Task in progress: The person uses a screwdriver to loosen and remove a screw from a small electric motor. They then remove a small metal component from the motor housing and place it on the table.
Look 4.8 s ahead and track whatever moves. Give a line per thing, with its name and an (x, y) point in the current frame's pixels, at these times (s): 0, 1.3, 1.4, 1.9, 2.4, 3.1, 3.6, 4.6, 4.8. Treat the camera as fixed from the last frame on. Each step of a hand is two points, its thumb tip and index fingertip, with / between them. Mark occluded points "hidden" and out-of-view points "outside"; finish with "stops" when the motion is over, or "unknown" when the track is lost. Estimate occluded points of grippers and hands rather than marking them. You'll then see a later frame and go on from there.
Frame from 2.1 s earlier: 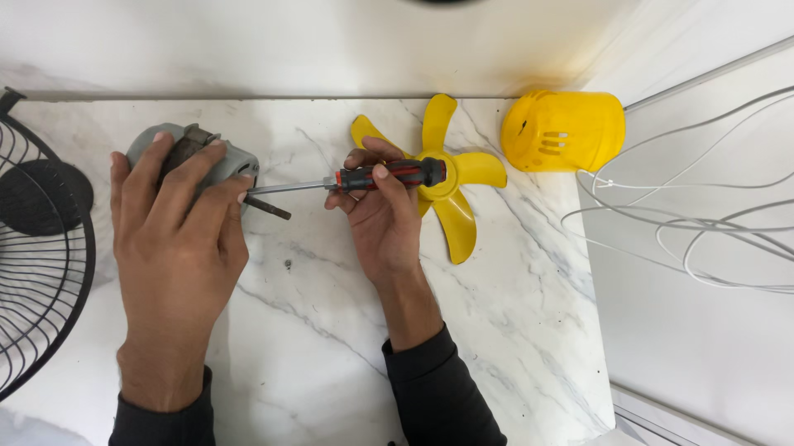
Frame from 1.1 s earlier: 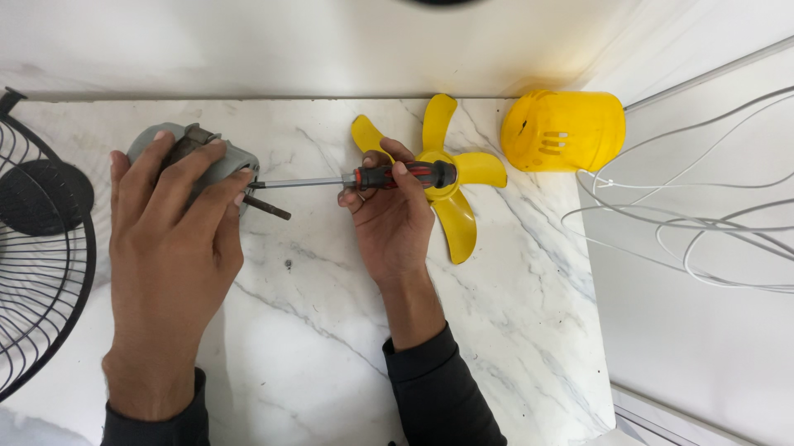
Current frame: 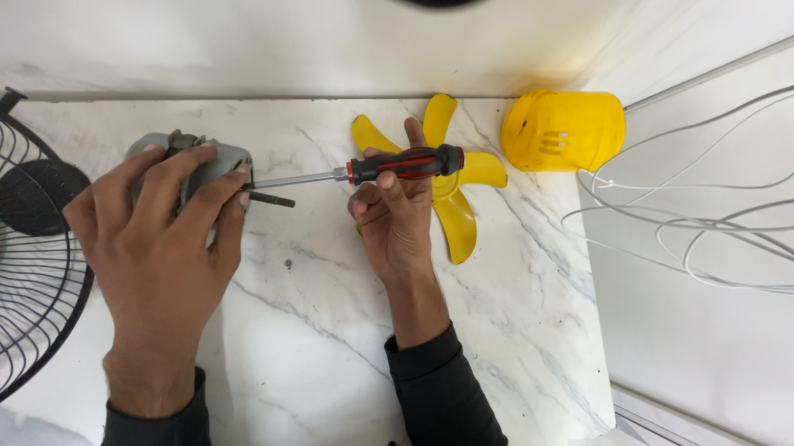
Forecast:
red and black screwdriver: (362, 171) (357, 171) (357, 171) (354, 164) (356, 177) (348, 168) (376, 187) (334, 204) (330, 198)
left hand: (237, 195)/(233, 184) (235, 198)/(231, 190) (233, 197)/(232, 191) (234, 190)/(229, 190) (237, 190)/(230, 202) (240, 188)/(230, 195) stops
right hand: (386, 172)/(408, 123) (415, 158)/(390, 128) (412, 161)/(393, 126) (394, 162)/(407, 123) (402, 161)/(389, 124) (387, 162)/(395, 121) (414, 148)/(417, 129) (309, 185)/(342, 133) (305, 188)/(336, 136)

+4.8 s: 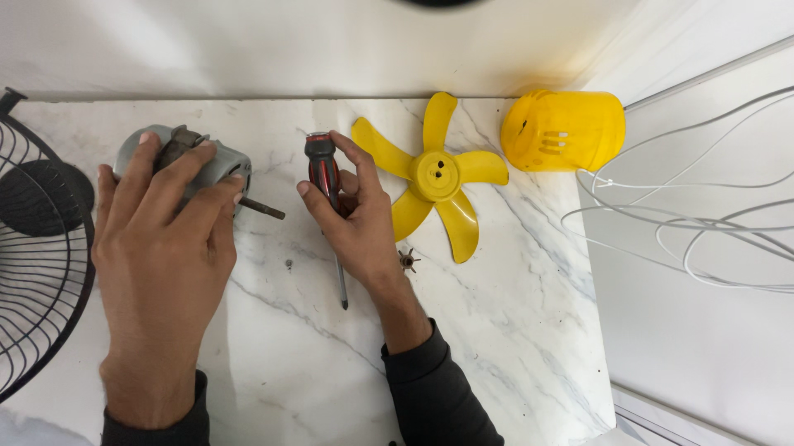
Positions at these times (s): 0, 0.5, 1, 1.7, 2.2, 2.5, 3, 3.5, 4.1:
red and black screwdriver: (329, 198) (314, 210) (312, 208) (302, 164) stops
gray electric motor: (185, 168) (184, 171) (184, 171) (185, 169) (193, 175) (199, 179) stops
left hand: (235, 194)/(228, 194) (234, 194)/(221, 204) (231, 199)/(222, 198) (236, 201)/(225, 196) (241, 208)/(220, 223) (256, 203)/(234, 210) (263, 202)/(246, 206) (273, 208)/(267, 211) (270, 205)/(287, 161)
right hand: (304, 188)/(335, 136) (287, 203)/(312, 146) (296, 205)/(304, 164) (283, 216)/(278, 185) (299, 206)/(278, 187) (299, 204)/(282, 185) (289, 214)/(282, 183) (281, 213)/(284, 186) (284, 217)/(286, 202)

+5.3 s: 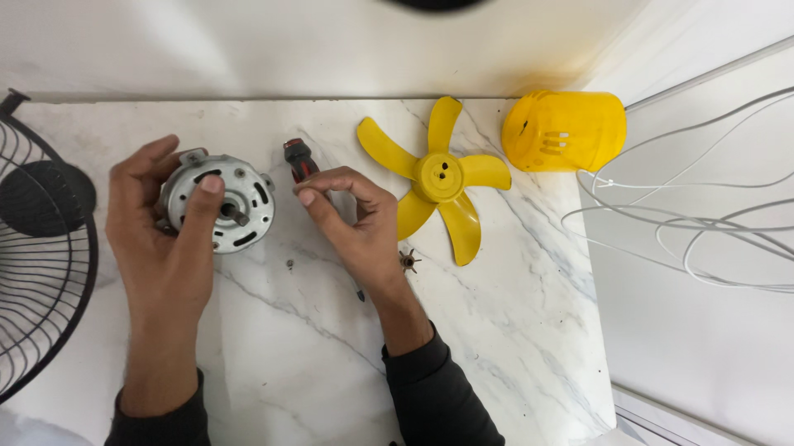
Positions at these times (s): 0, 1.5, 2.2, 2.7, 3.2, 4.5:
small metal screw: (295, 191) (257, 213) (259, 217) (268, 210) (267, 208) hidden
left hand: (212, 176)/(170, 147) (214, 218)/(207, 196) (249, 227)/(239, 223) (255, 222)/(258, 213) (260, 219)/(256, 212) (264, 210)/(251, 207)
right hand: (302, 197)/(302, 191) (262, 225)/(264, 211) (267, 223)/(274, 206) (268, 228)/(267, 209) (264, 223)/(267, 209) (267, 212)/(263, 201)

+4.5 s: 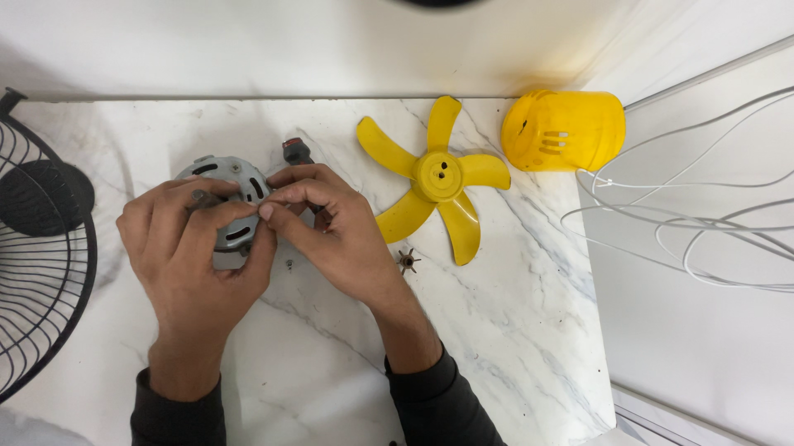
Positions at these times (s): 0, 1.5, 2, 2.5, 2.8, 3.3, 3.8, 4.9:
red and black screwdriver: (301, 159) (340, 168) (346, 142) (363, 145) (359, 142) (356, 148) (349, 149) (288, 180)
left hand: (264, 212)/(251, 209) (261, 223)/(240, 213) (252, 225)/(235, 218) (251, 228)/(238, 221) (247, 230)/(244, 229) (242, 233)/(245, 229) (242, 243)/(247, 226) (254, 239)/(240, 231)
right hand: (267, 214)/(263, 203) (347, 174)/(352, 115) (354, 160)/(350, 119) (347, 167)/(378, 127) (349, 170)/(382, 122) (324, 186)/(386, 124) (291, 199)/(376, 135) (249, 232)/(289, 178)

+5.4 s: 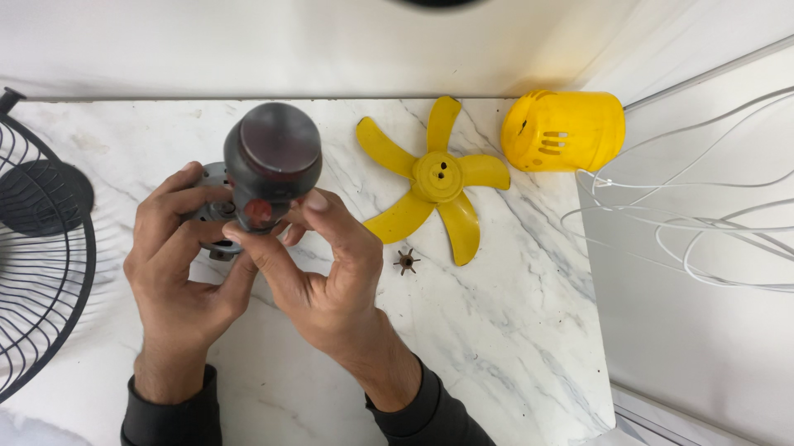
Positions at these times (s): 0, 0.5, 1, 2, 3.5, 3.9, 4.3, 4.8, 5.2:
red and black screwdriver: (264, 186) (270, 196) (276, 190) (198, 199) (210, 174) (208, 161) (200, 184) (231, 197) (211, 210)
left hand: (258, 237)/(238, 236) (261, 241)/(238, 245) (260, 240)/(238, 243) (256, 240)/(239, 230) (250, 234)/(235, 231) (256, 236)/(239, 231) (247, 235)/(232, 229) (250, 235)/(242, 227) (243, 241)/(239, 218)
right hand: (236, 236)/(295, 187) (236, 236)/(305, 197) (238, 234)/(313, 202) (234, 241)/(260, 203) (231, 236)/(267, 197) (240, 231)/(263, 190) (231, 241)/(248, 194) (225, 246)/(244, 204) (222, 254)/(234, 212)

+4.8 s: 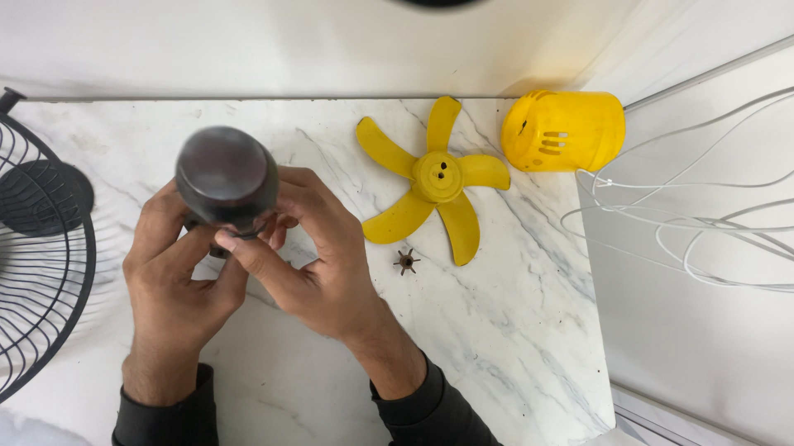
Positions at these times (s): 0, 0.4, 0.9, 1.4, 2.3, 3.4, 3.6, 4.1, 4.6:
red and black screwdriver: (232, 196) (213, 208) (154, 205) (138, 243) (229, 167) (227, 173) (217, 163) (195, 160) (220, 162)
left hand: (251, 233)/(244, 226) (244, 239)/(240, 217) (239, 233)/(242, 206) (250, 235)/(241, 211) (260, 236)/(246, 228) (248, 238)/(241, 242) (252, 233)/(242, 235) stops
right hand: (226, 245)/(245, 202) (222, 252)/(235, 210) (226, 256)/(232, 207) (227, 258)/(232, 213) (244, 235)/(256, 190) (235, 245)/(249, 194) (239, 242)/(248, 191) (245, 236)/(267, 185) (248, 241)/(250, 187)

